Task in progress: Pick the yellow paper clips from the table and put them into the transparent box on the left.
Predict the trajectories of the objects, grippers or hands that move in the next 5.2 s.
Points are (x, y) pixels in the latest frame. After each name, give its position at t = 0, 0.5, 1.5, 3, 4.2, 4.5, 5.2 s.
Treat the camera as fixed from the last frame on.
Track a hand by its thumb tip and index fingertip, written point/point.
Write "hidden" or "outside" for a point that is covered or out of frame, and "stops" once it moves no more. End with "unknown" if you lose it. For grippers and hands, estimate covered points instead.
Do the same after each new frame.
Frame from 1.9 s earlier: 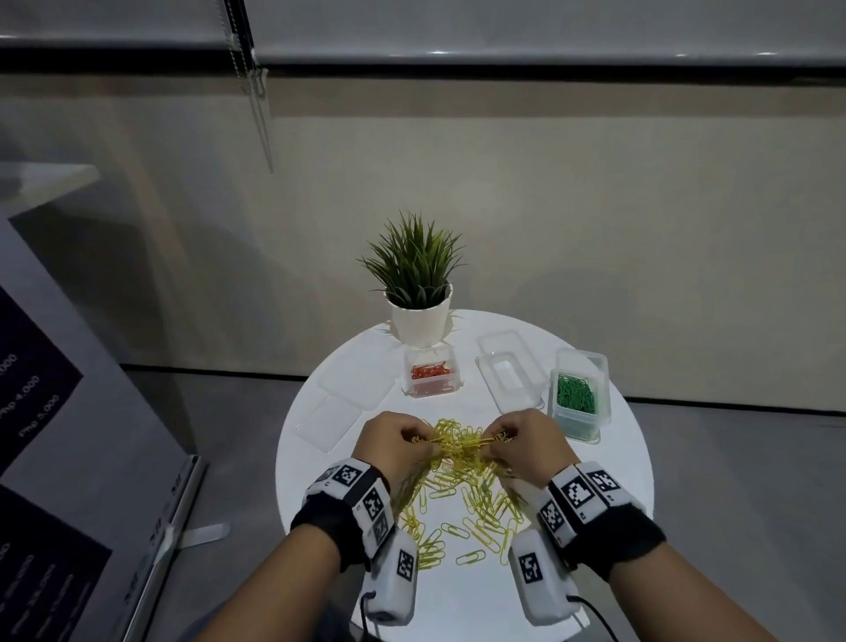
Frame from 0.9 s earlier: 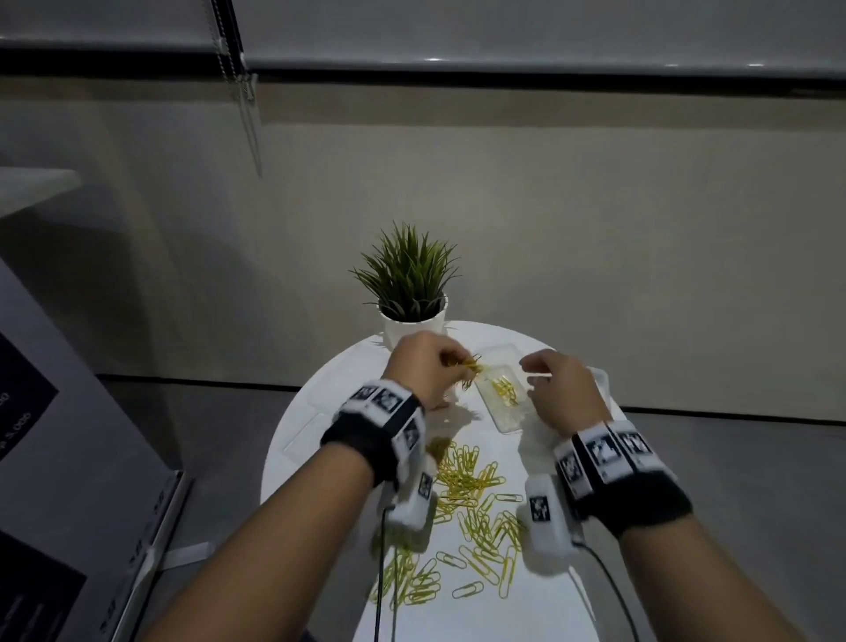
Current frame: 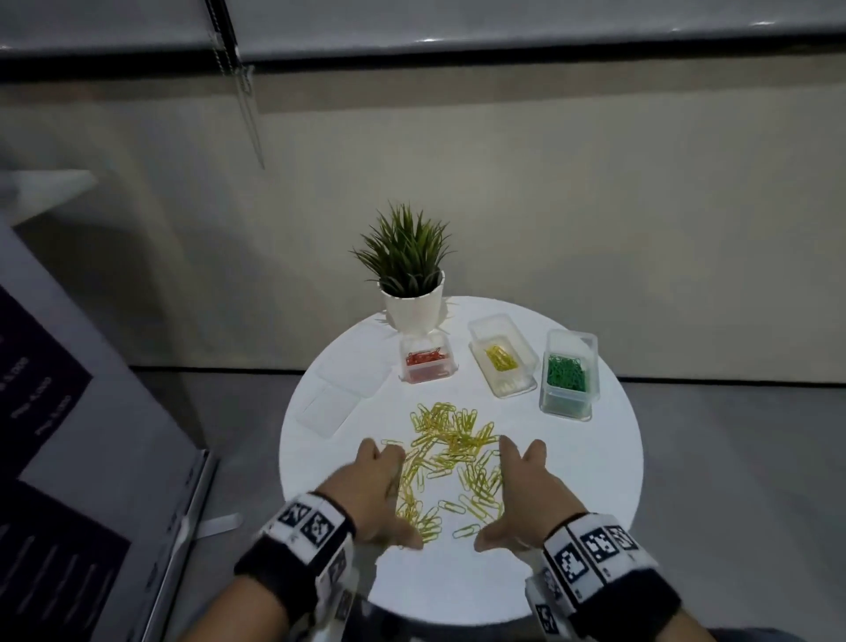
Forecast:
yellow paper clips: (449, 466) (438, 445) (445, 446) (438, 446) (442, 454) (436, 444) (453, 438)
left hand: (426, 546)/(409, 457) (434, 491)/(421, 426) (424, 431)/(416, 436) (411, 416)/(416, 405) (428, 513)/(399, 430) (440, 472)/(436, 427) (445, 423)/(439, 422)
right hand: (472, 547)/(499, 438) (441, 493)/(467, 419) (489, 397)/(486, 384) (460, 417)/(450, 377) (449, 516)/(472, 412) (435, 470)/(443, 424) (465, 427)/(456, 432)

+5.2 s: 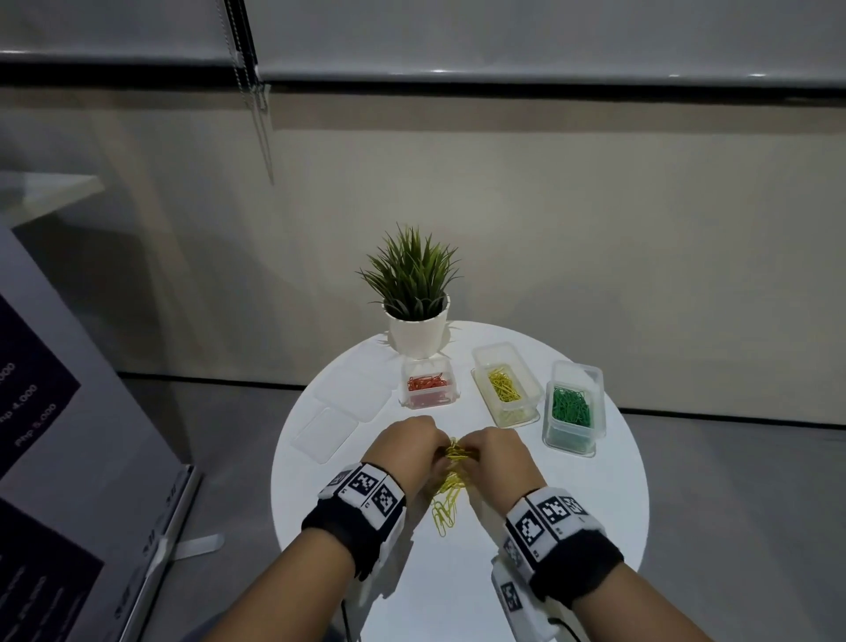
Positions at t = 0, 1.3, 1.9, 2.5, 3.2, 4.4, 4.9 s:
yellow paper clips: (453, 470) (442, 483) (442, 483) (438, 476) (423, 485) (441, 472) (435, 475)
left hand: (446, 454)/(440, 452) (476, 339)/(500, 333) (389, 491)/(412, 462) (415, 505)/(409, 451) (409, 478)/(405, 444) (422, 473)/(420, 473) (433, 467)/(421, 447)
right hand: (467, 460)/(457, 464) (532, 368)/(516, 358) (456, 427)/(452, 391) (436, 526)/(470, 445) (441, 468)/(435, 450) (509, 369)/(496, 356) (443, 474)/(461, 438)

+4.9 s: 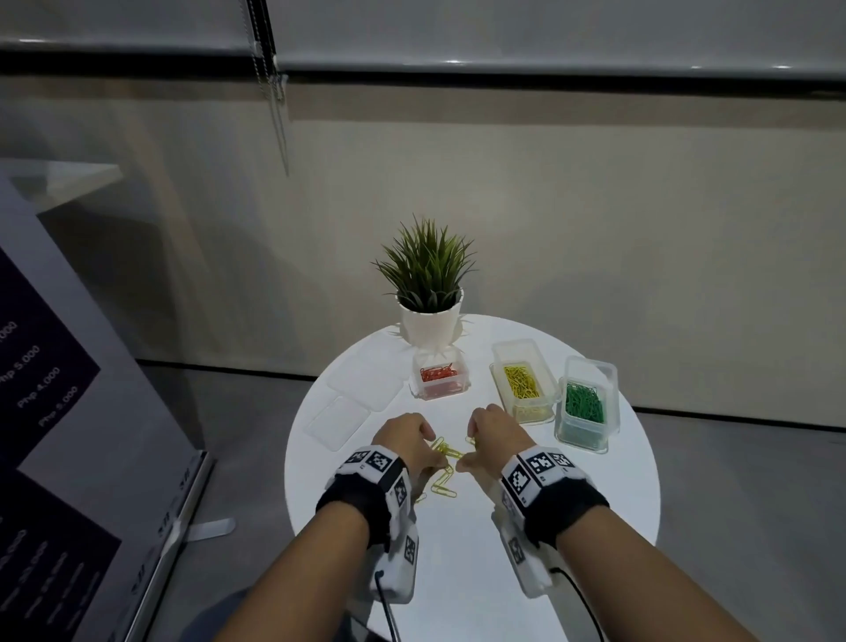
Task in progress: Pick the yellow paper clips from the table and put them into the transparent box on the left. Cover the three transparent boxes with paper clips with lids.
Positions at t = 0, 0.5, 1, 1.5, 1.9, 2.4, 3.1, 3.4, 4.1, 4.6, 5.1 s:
yellow paper clips: (446, 466) (448, 468) (448, 473) (522, 381) stops
left hand: (444, 458)/(432, 438) (443, 459)/(435, 447) (439, 468)/(437, 465) (477, 381)/(477, 384) (513, 355)/(519, 355) (422, 476)/(412, 467) (447, 467)/(440, 455) (454, 462)/(447, 457) (449, 460)/(443, 459) (528, 362)/(529, 343) (359, 443)/(336, 427)
right hand: (454, 465)/(472, 430) (471, 447)/(473, 439) (473, 448)/(473, 442) (505, 429)/(507, 433) (542, 362)/(537, 368) (458, 442)/(454, 437) (490, 501)/(484, 510) (504, 506)/(494, 513) (536, 364)/(519, 360) (516, 452)/(507, 449) (406, 403)/(395, 372)

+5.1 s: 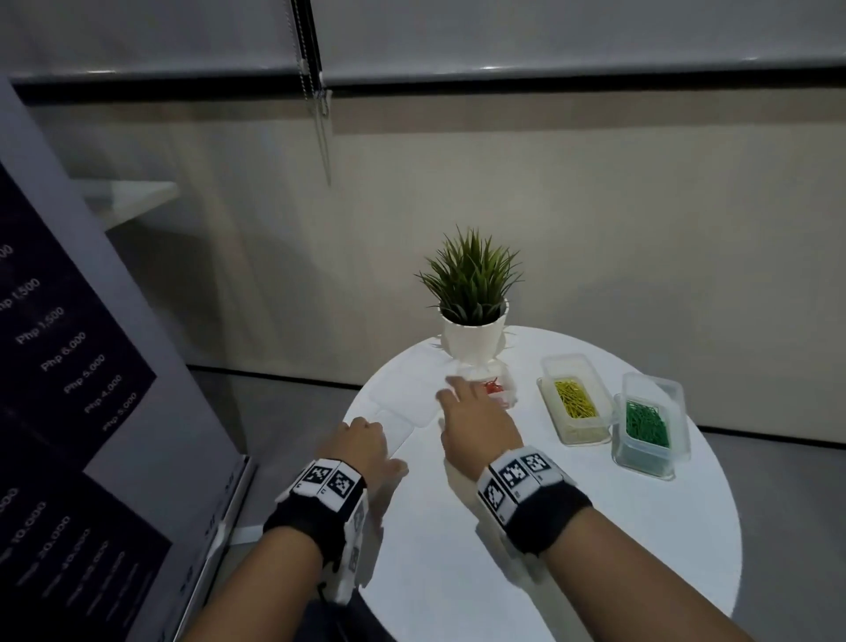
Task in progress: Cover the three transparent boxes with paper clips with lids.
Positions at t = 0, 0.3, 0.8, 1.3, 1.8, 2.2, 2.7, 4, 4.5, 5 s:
small clear box of red clips: (492, 385) (484, 402) (513, 498) (514, 489) (513, 487) (519, 482) (513, 477) (508, 389) stops
clear box of green clips: (649, 425) (649, 425) (649, 425) (649, 425) (649, 425) (649, 425) (649, 425) (649, 425) (649, 425) (649, 493)
small clear lid: (387, 428) (393, 453) (478, 476) (511, 472) (512, 472) (519, 469) (514, 464) (509, 380) stops
large clear lid: (408, 394) (408, 394) (408, 394) (408, 394) (408, 394) (408, 394) (408, 394) (418, 495) (423, 529) (490, 504)
large clear lid: hidden hidden hidden hidden hidden hidden hidden (432, 378) outside outside
left hand: (403, 460)/(380, 442) (393, 479)/(381, 455) (457, 455)/(470, 444) (502, 454)/(481, 456) (495, 473)/(486, 481) (511, 475)/(501, 486) (489, 460)/(484, 475) (393, 507)/(415, 442) (403, 567)/(399, 505) (482, 509)/(472, 520)
right hand: (452, 420)/(440, 387) (493, 424)/(480, 398) (535, 472)/(526, 461) (537, 452)/(542, 446) (528, 455)/(549, 464) (537, 465)/(553, 489) (540, 476)/(555, 441) (444, 433)/(440, 413) (562, 493)/(549, 461) (620, 519)/(615, 517)

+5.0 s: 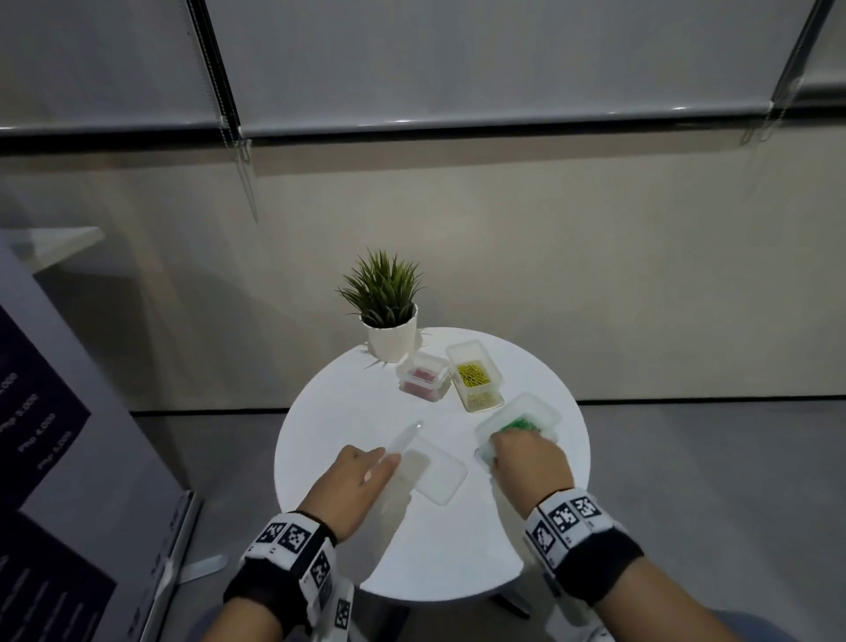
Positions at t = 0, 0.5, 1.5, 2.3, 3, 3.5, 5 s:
clear box of green clips: (517, 428) (478, 465) (474, 459) (472, 455) (472, 455) (474, 457) (540, 399)
large clear lid: (397, 447) (467, 437) (472, 446) (471, 440) (471, 441) (472, 444) (542, 390)
left hand: (394, 454)/(391, 471) (444, 402)/(445, 433) (453, 444)/(416, 427) (438, 429)/(445, 434) (439, 414)/(431, 445) (439, 420)/(423, 447) (471, 407)/(465, 400)
right hand: (498, 449)/(498, 451) (490, 406)/(489, 415) (512, 421)/(514, 424) (510, 420)/(510, 424) (499, 409)/(510, 438) (486, 409)/(513, 437) (579, 391)/(564, 410)

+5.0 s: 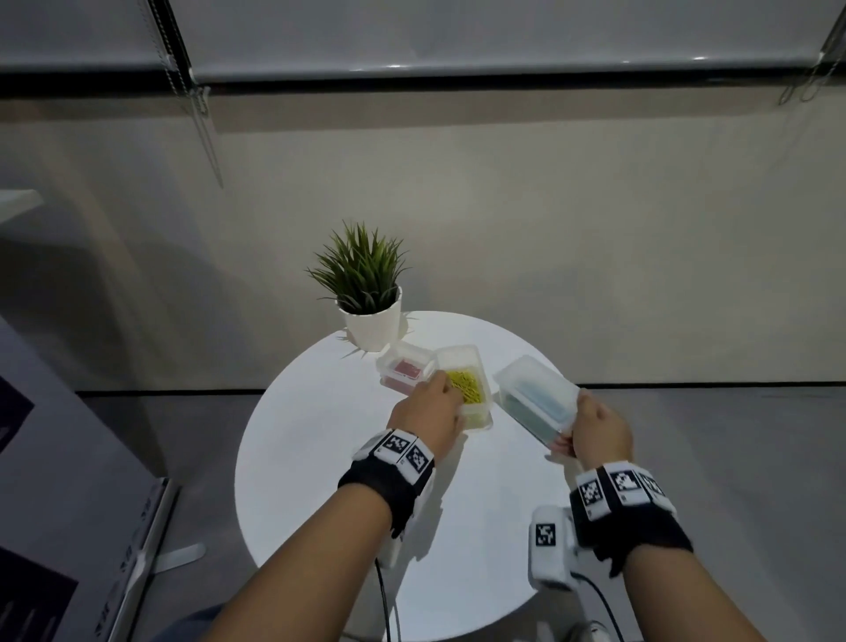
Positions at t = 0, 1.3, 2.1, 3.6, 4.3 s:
yellow paper clips: (464, 385) (433, 485) (433, 485) hidden hidden
clear box of green clips: (538, 400) (476, 362) stops
clear box for yellow clips: (464, 387) (436, 485) (436, 485) (428, 489) (427, 483)
large clear lid: (541, 390) (477, 352) stops
large clear lid: hidden (419, 400) (443, 446) (434, 463) (432, 461)
left hand: (459, 411)/(453, 401) (369, 399)/(382, 392) (403, 429)/(402, 426) (397, 426)/(384, 454) (413, 424)/(382, 451)
right hand: (583, 394)/(565, 414) (478, 386)/(446, 435) (470, 432)/(492, 463) (462, 418)/(475, 460) (422, 431)/(466, 451)

